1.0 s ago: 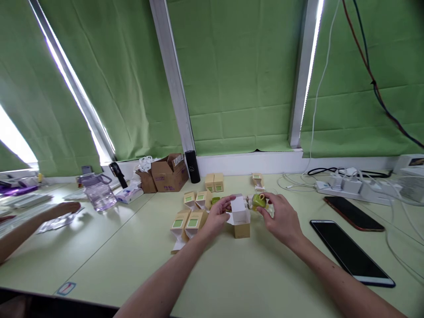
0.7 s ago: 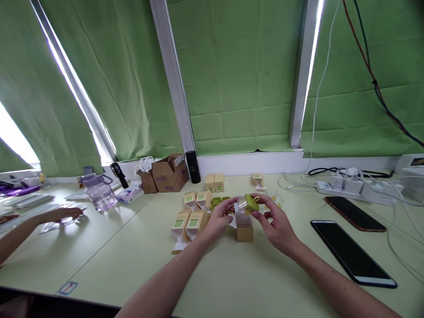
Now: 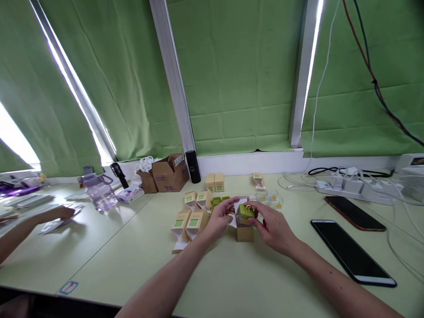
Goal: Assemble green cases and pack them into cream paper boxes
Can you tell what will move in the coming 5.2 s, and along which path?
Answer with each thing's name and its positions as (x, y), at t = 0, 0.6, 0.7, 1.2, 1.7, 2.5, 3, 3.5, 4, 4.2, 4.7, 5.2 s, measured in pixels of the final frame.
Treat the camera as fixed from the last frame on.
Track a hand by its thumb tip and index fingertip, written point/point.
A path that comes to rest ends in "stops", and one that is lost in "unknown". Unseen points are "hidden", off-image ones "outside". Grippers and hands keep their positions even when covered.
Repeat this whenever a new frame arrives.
green case: (246, 212) (245, 218) (244, 218) (243, 223) (244, 223) (245, 225) (245, 225) (245, 225) (245, 225) (245, 225) (245, 225) hidden
left hand: (231, 222)/(240, 200) (231, 222)/(240, 201) (231, 222)/(240, 201) (232, 222)/(241, 201) (233, 222)/(241, 201) (231, 219)/(240, 201) (233, 219)/(240, 201) (243, 217)/(240, 203) (245, 221)/(240, 203) stops
right hand: (251, 217)/(246, 207) (251, 226)/(245, 218) (250, 223)/(245, 219) (248, 217)/(246, 221) (247, 218)/(244, 223) (255, 209)/(250, 212) (258, 211)/(254, 206) (256, 214)/(254, 205) (256, 215)/(254, 205) (256, 216)/(254, 205) (250, 217)/(251, 207) (248, 218)/(250, 207)

